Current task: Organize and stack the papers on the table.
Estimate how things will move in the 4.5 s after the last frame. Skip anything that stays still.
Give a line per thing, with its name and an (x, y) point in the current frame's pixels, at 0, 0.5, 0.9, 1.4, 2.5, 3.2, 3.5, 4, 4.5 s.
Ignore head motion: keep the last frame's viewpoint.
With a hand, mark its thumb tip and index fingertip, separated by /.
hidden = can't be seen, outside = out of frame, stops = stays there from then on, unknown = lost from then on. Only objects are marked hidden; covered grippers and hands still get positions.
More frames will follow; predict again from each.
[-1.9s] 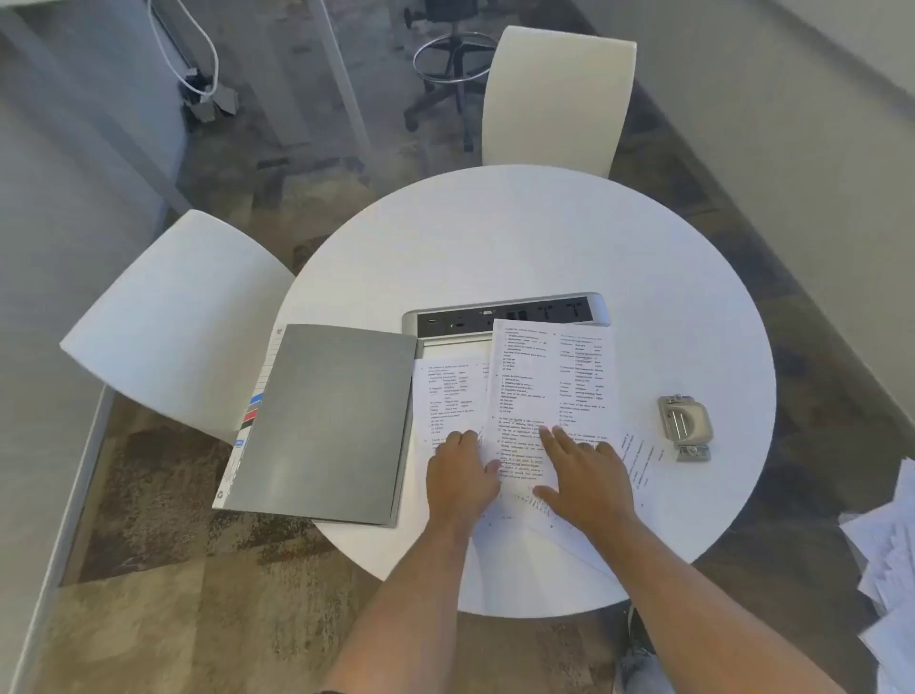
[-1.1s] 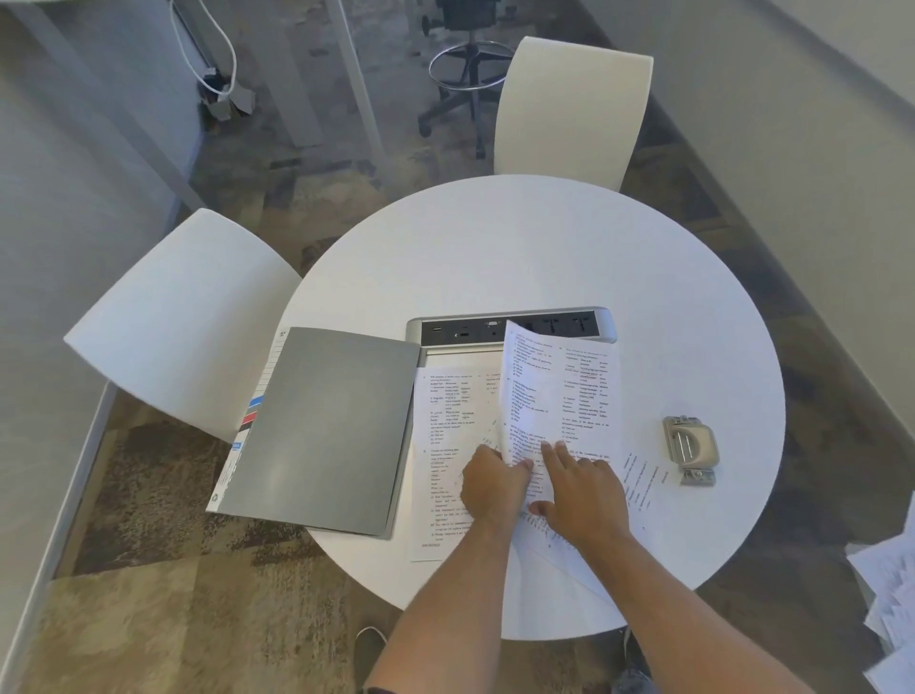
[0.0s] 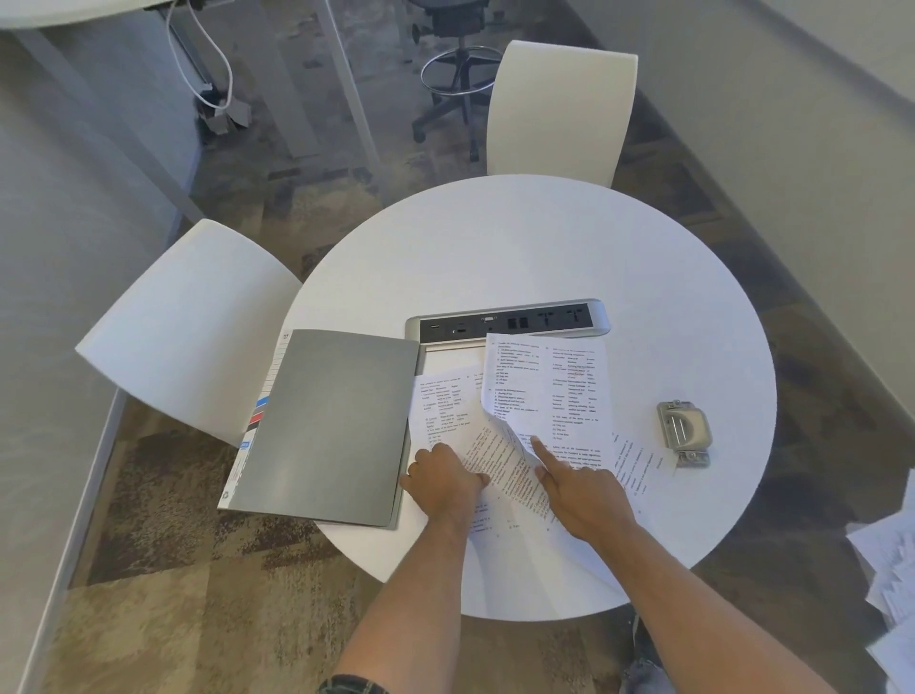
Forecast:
printed paper sheets: (550, 403) (551, 405) (545, 422) (546, 419) (537, 430) (500, 434) (507, 463) (523, 471) (532, 388)
single printed sheet: (453, 429) (454, 438) (452, 454) (445, 463) (452, 587) stops
left hand: (488, 477)/(448, 465) (501, 485)/(450, 463) (518, 519)/(457, 468) (489, 528)/(458, 487) (462, 429)/(477, 432) (418, 401)/(461, 412) (411, 387)/(456, 402) (484, 427)/(476, 400) (484, 408)/(481, 382)
right hand: (542, 461)/(538, 429) (538, 471)/(532, 436) (527, 544)/(521, 459) (541, 527)/(525, 464) (503, 471)/(510, 428) (516, 509)/(476, 482) (550, 551)/(491, 529) (559, 435)/(605, 380) (573, 407)/(580, 381)

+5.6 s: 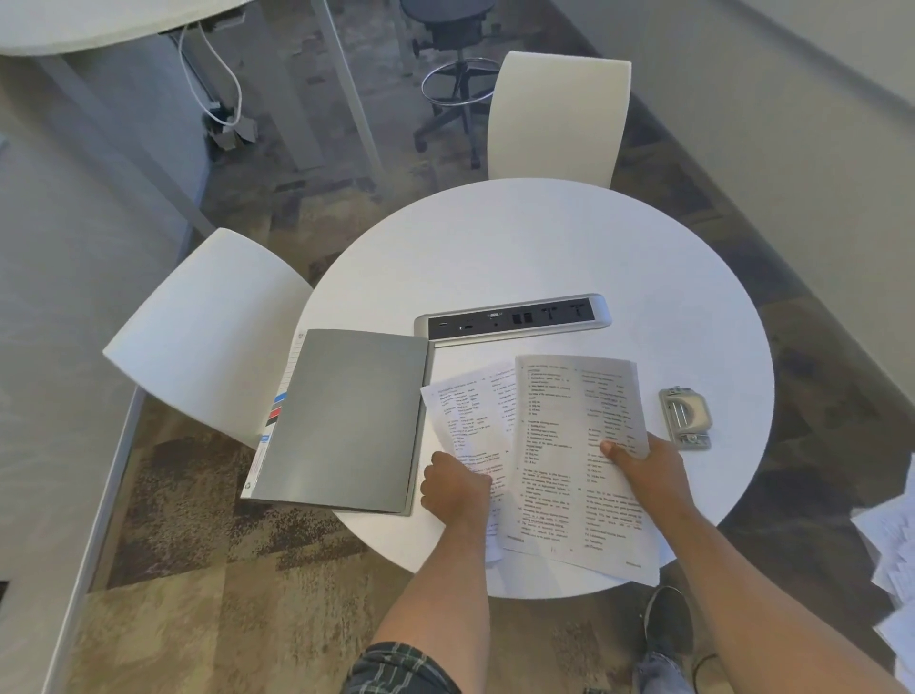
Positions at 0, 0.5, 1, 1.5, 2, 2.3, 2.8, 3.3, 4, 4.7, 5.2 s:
printed paper sheets: (578, 465) (592, 471) (585, 496) (541, 452) (528, 471) (523, 428) (526, 431) (525, 419) (525, 451) (533, 428) (530, 452)
single printed sheet: (482, 444) (492, 447) (482, 397) (530, 463) (523, 503) hidden hidden hidden hidden hidden hidden
left hand: (491, 481)/(453, 473) (478, 448)/(453, 427) (453, 389)/(462, 359) (488, 448)/(478, 433) (496, 441)/(493, 423) (495, 415)/(483, 399) (493, 445)/(482, 409) (490, 433)/(482, 420) (487, 451)/(485, 439) (500, 427)/(506, 419) (490, 449)/(480, 443)
right hand: (604, 446)/(612, 444) (623, 455)/(629, 446) (607, 465)/(608, 457) (575, 437)/(570, 420) (574, 427)/(560, 428) (554, 426)/(553, 403) (553, 443)/(559, 416) (563, 434)/(562, 423) (565, 443)/(574, 430) (530, 414)/(520, 407) (564, 430)/(569, 421)

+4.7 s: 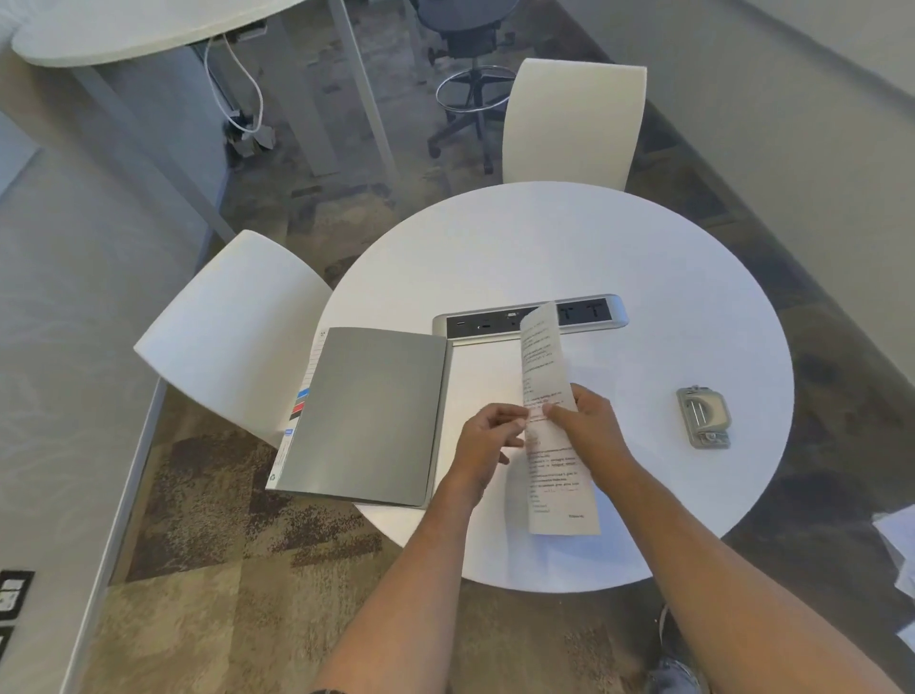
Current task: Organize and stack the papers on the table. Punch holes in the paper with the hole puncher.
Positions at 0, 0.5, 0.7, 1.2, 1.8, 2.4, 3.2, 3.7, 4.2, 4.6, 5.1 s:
printed paper sheets: (553, 422) (549, 448) (547, 456) (544, 449) (542, 443) (542, 440) (547, 441) (545, 440) stops
metal hole puncher: (705, 416) (705, 416) (705, 416) (698, 412) (623, 418) (616, 420) stops
left hand: (521, 421)/(526, 414) (509, 444)/(500, 438) (509, 451)/(502, 441) (507, 444)/(502, 437) (504, 445)/(499, 437) (505, 443)/(499, 433) (506, 441)/(502, 431) (502, 444)/(500, 434) (504, 441)/(499, 435) (507, 434)/(502, 430) (500, 427)/(498, 424)
right hand: (550, 409)/(541, 402) (583, 426)/(588, 418) (617, 428)/(619, 418) (710, 413)/(715, 408) (636, 412)/(635, 410) (629, 414)/(629, 411) (628, 415)/(628, 408) (630, 415)/(630, 410) (628, 416)/(631, 409) (631, 419)/(630, 421) (630, 417)/(632, 427)

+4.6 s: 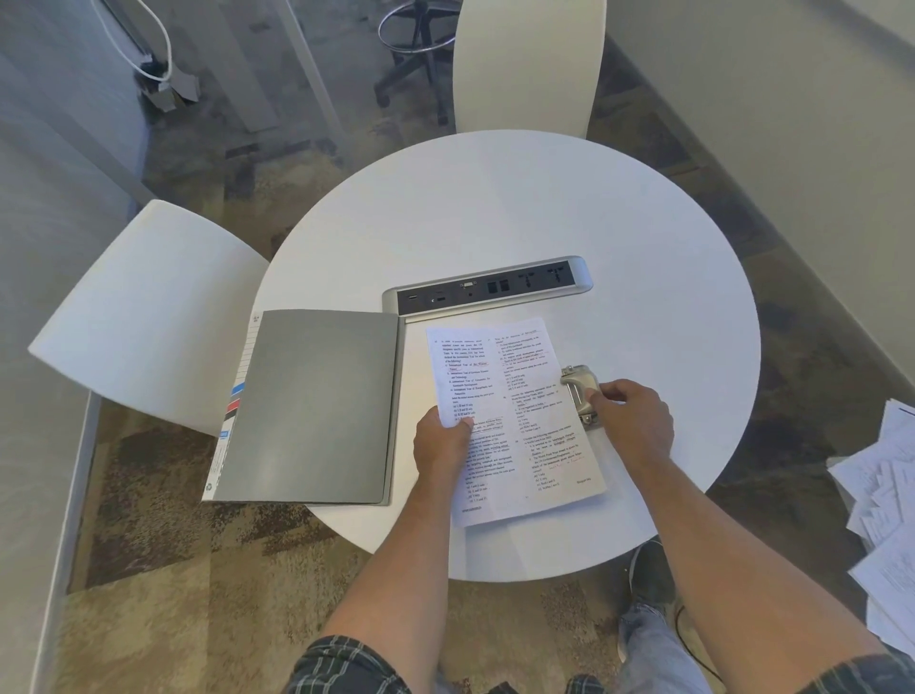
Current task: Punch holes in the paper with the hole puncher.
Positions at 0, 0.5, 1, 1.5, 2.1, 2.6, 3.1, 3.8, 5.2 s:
left hand: (467, 418)/(463, 413) (460, 411)/(458, 408) (469, 414)/(465, 410) (476, 417)/(473, 412) (477, 413)/(474, 409) stops
right hand: (597, 394)/(596, 396) (596, 392)/(598, 403) (596, 392)/(598, 404) (598, 391)/(600, 403) (598, 394)/(601, 409) (588, 393)/(612, 407) (589, 389)/(615, 404) (588, 393)/(624, 407) (606, 392)/(620, 396)

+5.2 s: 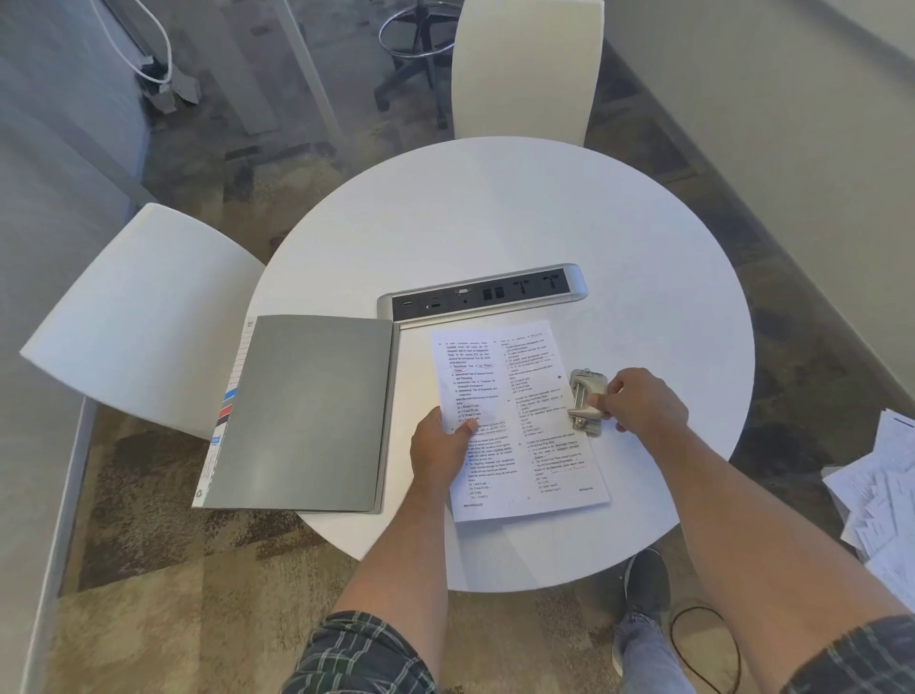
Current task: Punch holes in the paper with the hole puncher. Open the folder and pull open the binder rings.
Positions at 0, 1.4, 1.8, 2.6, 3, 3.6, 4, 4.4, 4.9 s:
printed paper sheets: (516, 419) (529, 429) (555, 418) (578, 418) (583, 424) stops
metal hole puncher: (588, 401) (664, 380) stops
gray ring binder folder: (302, 412) (302, 412) (302, 412) (302, 412) (300, 414) (299, 418) (298, 413) (338, 418) (355, 436)
left hand: (476, 420)/(464, 417) (485, 420)/(477, 416) (507, 418)/(505, 408) (485, 430)/(487, 426) (395, 484)/(372, 452) (343, 511)/(345, 458) (357, 502)/(354, 453) (351, 496)/(357, 456) (213, 480)/(191, 456)
right hand: (599, 401)/(613, 406) (691, 374)/(697, 366) (575, 421)/(570, 396) (562, 430)/(568, 406) (438, 473)/(439, 437) (376, 485)/(388, 448) (389, 434)/(392, 437) (427, 450)/(437, 441) (504, 455)/(502, 447)

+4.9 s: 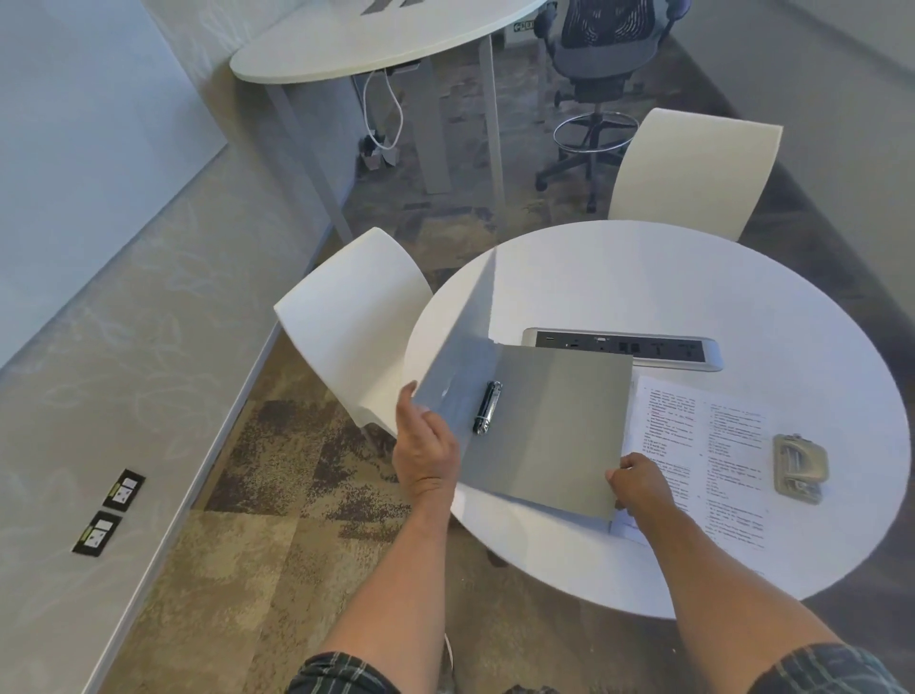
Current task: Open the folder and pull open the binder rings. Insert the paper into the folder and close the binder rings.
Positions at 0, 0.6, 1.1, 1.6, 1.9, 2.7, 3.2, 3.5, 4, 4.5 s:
printed paper sheets: (701, 467) (701, 467) (701, 467) (701, 467) (701, 467) (701, 467) (701, 467) (701, 467) (718, 469) (720, 473)
gray ring binder folder: (508, 415) (512, 444) stops
left hand: (422, 404)/(411, 384) (378, 475)/(320, 445) (490, 494)/(489, 443) (493, 508)/(502, 445) (491, 506)/(507, 443) (511, 499)/(518, 455) (517, 490)/(515, 456) (520, 501)/(518, 454) (515, 505)/(517, 460) (516, 505)/(509, 462)
right hand: (618, 482)/(618, 474) (675, 519)/(674, 509) (652, 498)/(661, 451) (562, 497)/(534, 445) (539, 480)/(525, 444) (538, 479)/(531, 450) (546, 482)/(533, 451) (555, 495)/(531, 448) (712, 516)/(786, 544) (703, 515)/(768, 537)

